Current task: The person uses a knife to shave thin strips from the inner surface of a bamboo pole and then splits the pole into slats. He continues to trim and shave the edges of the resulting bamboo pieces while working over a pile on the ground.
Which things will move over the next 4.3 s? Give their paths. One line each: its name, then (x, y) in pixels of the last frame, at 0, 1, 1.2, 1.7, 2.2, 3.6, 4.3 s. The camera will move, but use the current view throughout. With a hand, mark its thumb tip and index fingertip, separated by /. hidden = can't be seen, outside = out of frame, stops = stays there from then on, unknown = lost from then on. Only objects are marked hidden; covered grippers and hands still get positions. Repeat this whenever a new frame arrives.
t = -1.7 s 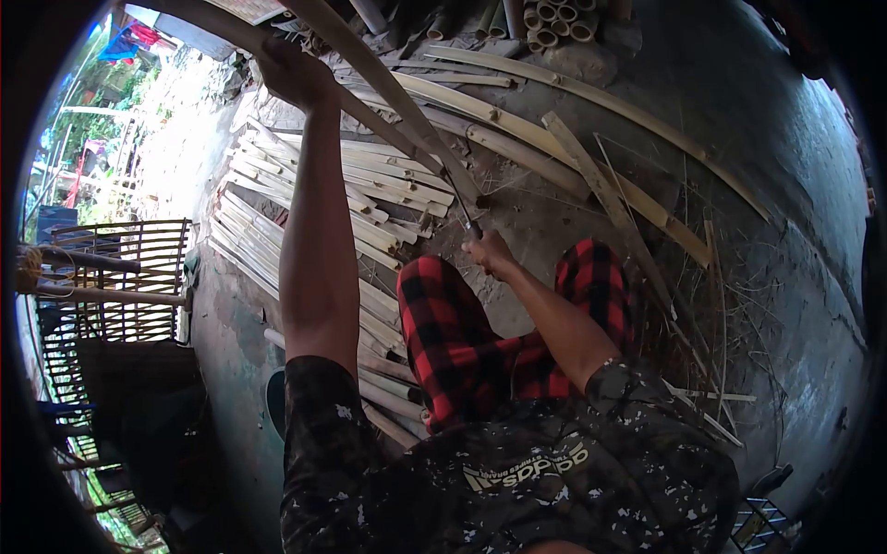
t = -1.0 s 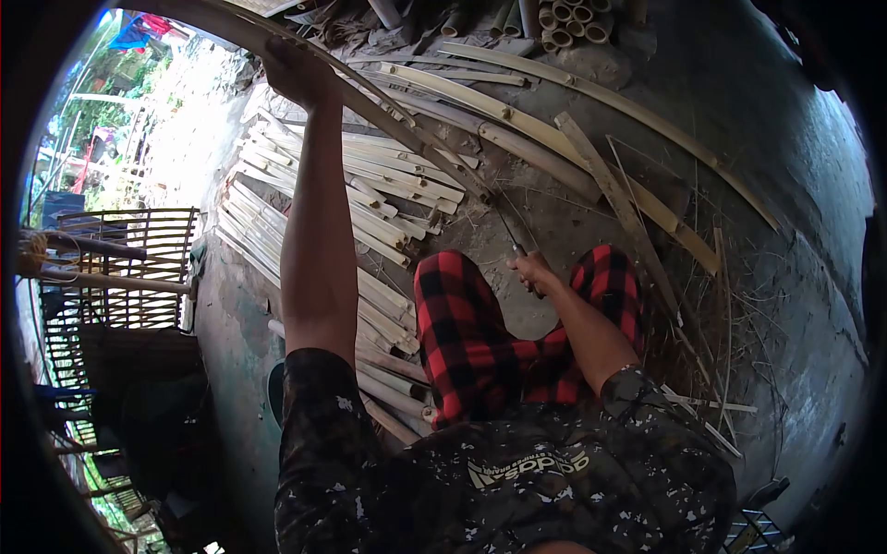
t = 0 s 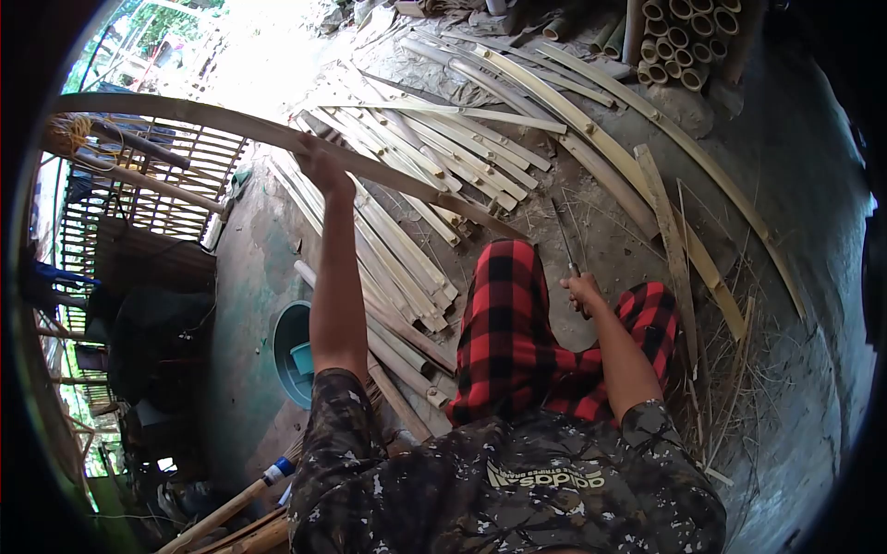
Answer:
long machete knife: (567, 247) (609, 220) (596, 198) (541, 140) (538, 199) (566, 238) (574, 256)
grey-skinned bamboo slat: (322, 150) (418, 135) stops
narrow pale bamboo slat: (443, 111) (443, 111) (443, 111) (448, 115) (466, 116) stops
left hand: (299, 135)/(307, 134) (434, 165)/(420, 167) (455, 215)/(436, 216) (453, 234)/(443, 236) (454, 222)/(442, 219) (456, 172)/(453, 167) (439, 176)/(427, 179)
right hand: (563, 280)/(570, 285) (602, 274)/(610, 289) (595, 241)/(606, 257) (551, 166)/(566, 171) (549, 226)/(564, 230) (581, 272)/(589, 284) (582, 301)/(592, 310)

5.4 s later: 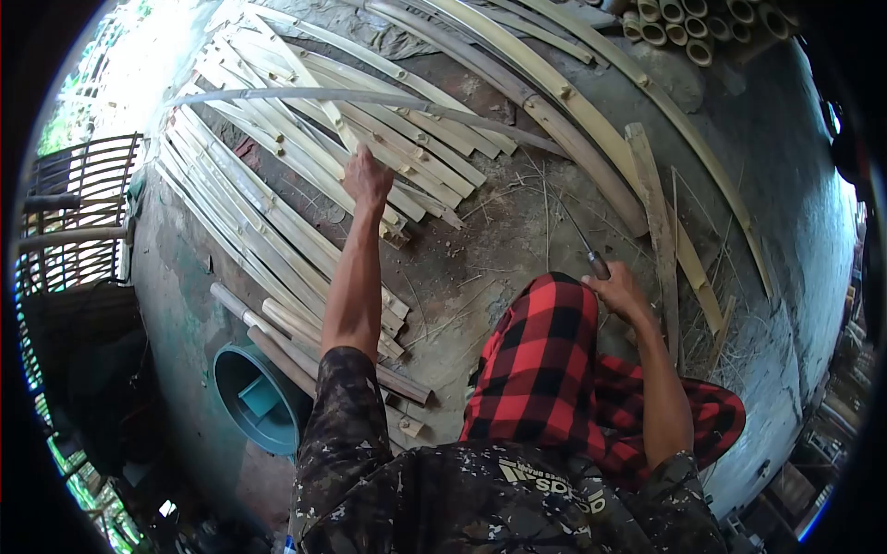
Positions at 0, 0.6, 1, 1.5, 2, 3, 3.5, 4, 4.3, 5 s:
long machete knife: (579, 233) (607, 240) (613, 226) (647, 243) (644, 245) (621, 233) (633, 227) (631, 224) (642, 224) (642, 214)
grey-skinned bamboo slat: (367, 97) (367, 97) (405, 104) (364, 135) (330, 136) hidden hidden hidden hidden hidden
pale bamboo slat: (312, 86) (324, 77) (324, 77) (324, 77) (324, 77) (324, 77) (333, 93) (330, 96) (330, 96) (379, 86)
left hand: (378, 166)/(367, 155) (504, 164)/(500, 134) (506, 145)/(510, 127) (461, 192)/(461, 184) (428, 174)/(417, 136) (405, 185)/(389, 159) (418, 190)/(417, 188) (402, 197)/(405, 188) (405, 191)/(412, 190) (476, 144)/(490, 125)
right hand: (586, 280)/(604, 289) (586, 294)/(597, 302) (585, 303)/(587, 308) (596, 312)/(603, 311) (585, 305)/(593, 307) (577, 317)/(580, 306) (589, 316)/(587, 309) stops

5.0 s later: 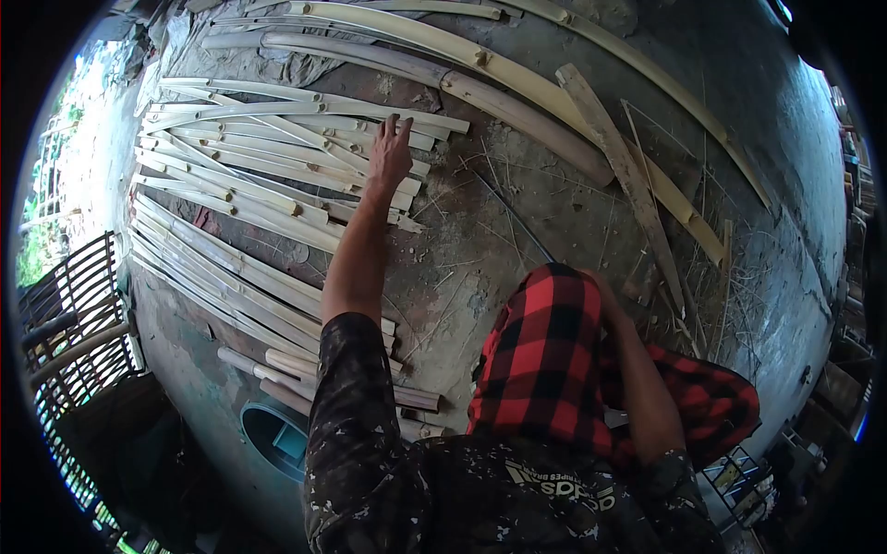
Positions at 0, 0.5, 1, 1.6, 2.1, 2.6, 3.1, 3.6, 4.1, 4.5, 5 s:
long machete knife: (518, 222) (539, 207) (606, 218) (765, 359) (726, 375) (770, 397) (770, 397) (770, 397) (770, 397) (770, 397) (687, 345)
flat wooden plank: (631, 180) (631, 180) (631, 180) (631, 180) (631, 180) (620, 210) (584, 232) (566, 293) stops
thin bamboo strip: hidden hidden hidden hidden (745, 351) (745, 351) (745, 351) (730, 320) (740, 265) (752, 246) (644, 280)
left hand: (403, 145)/(410, 120) (422, 126)/(430, 115) (394, 222)/(386, 190) (492, 229)/(493, 201) (371, 309)/(357, 289) (371, 379)/(356, 364) (382, 353)/(373, 340) (377, 366)/(362, 350) (461, 247)/(447, 222) (726, 246)/(701, 230) (597, 265)/(569, 264)
right hand: (567, 285)/(566, 281) (581, 295)/(566, 284) (576, 292)/(577, 280) (736, 377)/(744, 374) (662, 380)/(675, 379) (656, 330)/(667, 320) (663, 306)/(670, 300) (709, 363)/(709, 360) (674, 319)/(671, 319) (607, 291)/(598, 282) (651, 387)/(663, 382)

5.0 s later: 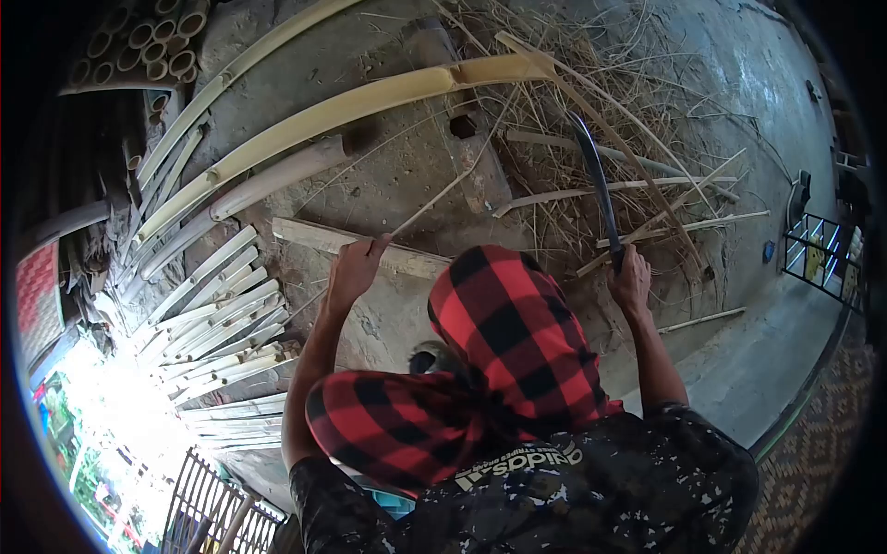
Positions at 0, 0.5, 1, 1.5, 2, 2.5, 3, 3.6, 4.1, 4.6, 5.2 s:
long machete knife: (604, 194) (527, 207) (517, 210) (512, 215) (517, 214) (537, 214) (520, 223) (630, 237) (607, 204) (568, 231) (575, 216)
thin bamboo strip: (416, 216) (405, 249) (400, 275) (402, 282) (403, 290) (406, 291) (405, 287) (756, 169) hidden hidden hidden
left hand: (386, 236)/(372, 255) (405, 242)/(392, 256) (410, 249)/(394, 260) (414, 256)/(401, 267) (419, 263)/(408, 270) (421, 263)/(411, 270) (416, 260)/(404, 270) (742, 152)/(714, 72) (349, 174)/(341, 167) (343, 191)/(335, 184) (380, 106)/(368, 75)
right hand: (614, 265)/(625, 249) (557, 273)/(569, 273) (554, 269)/(561, 265) (556, 260)/(561, 271) (557, 271)/(560, 274) (562, 277)/(565, 278) (563, 270)/(567, 278) (603, 318)/(594, 329) (618, 243)/(616, 267) (599, 278)/(602, 298) (602, 288)/(600, 305)

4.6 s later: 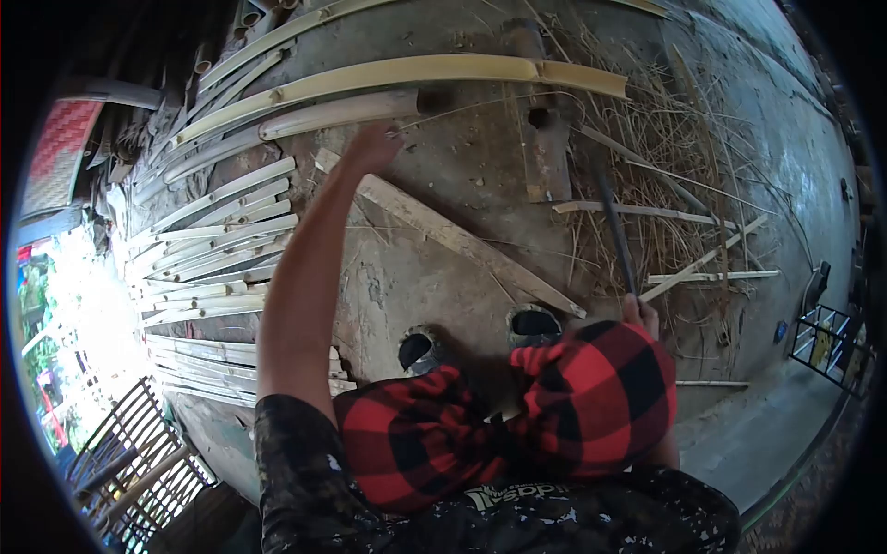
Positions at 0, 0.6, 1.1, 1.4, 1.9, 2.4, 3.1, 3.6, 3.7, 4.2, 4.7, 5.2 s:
long machete knife: (615, 233) (623, 227) (649, 170) (706, 67) hidden hidden hidden hidden hidden hidden hidden hidden
wide yellow half-split bamboo pole: (346, 78) (364, 68) (349, 8) hidden hidden hidden hidden hidden hidden hidden hidden hidden
left hand: (405, 137)/(397, 131) (466, 73)/(465, 43) outside unknown
right hand: (633, 294)/(630, 319) (633, 307)/(626, 327) (651, 255)/(644, 282) (745, 207)/(730, 269) unknown

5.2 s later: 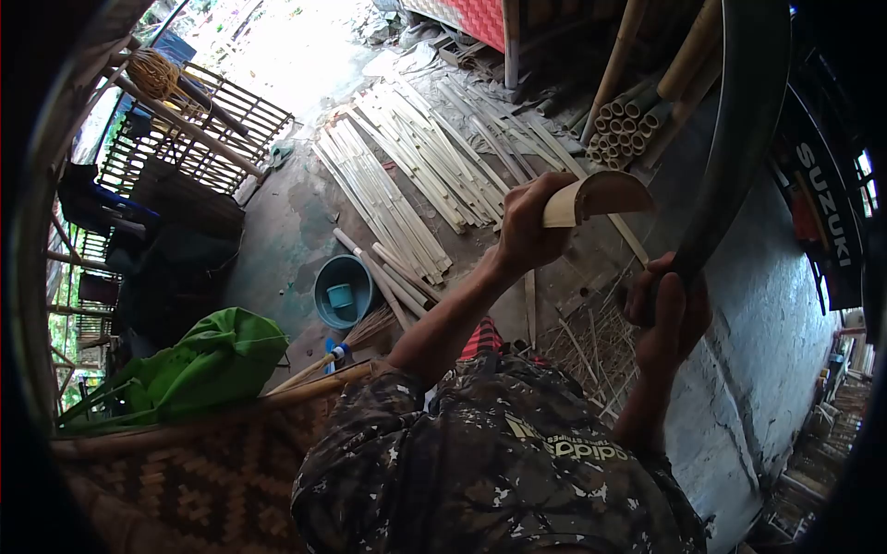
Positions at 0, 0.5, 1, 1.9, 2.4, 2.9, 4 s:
long machete knife: (741, 132) (688, 205) (584, 199) (561, 195) (598, 192) (580, 177) (598, 161)
wide yellow half-split bamboo pole: (593, 199) (578, 238) (546, 231) (552, 235) (560, 230) (556, 222) (608, 244)
left hand: (578, 202)/(576, 182) (580, 234)/(581, 222) (551, 232)/(554, 220) (560, 236)/(562, 230) (569, 230)/(570, 216) (559, 225)/(562, 212) (557, 277)/(551, 174)
right hand: (672, 273)/(654, 264) (645, 351)/(644, 347) (619, 372)/(624, 367) (608, 371)/(618, 374) (630, 377)/(636, 376) (612, 363)/(622, 367) (626, 345)/(634, 345)

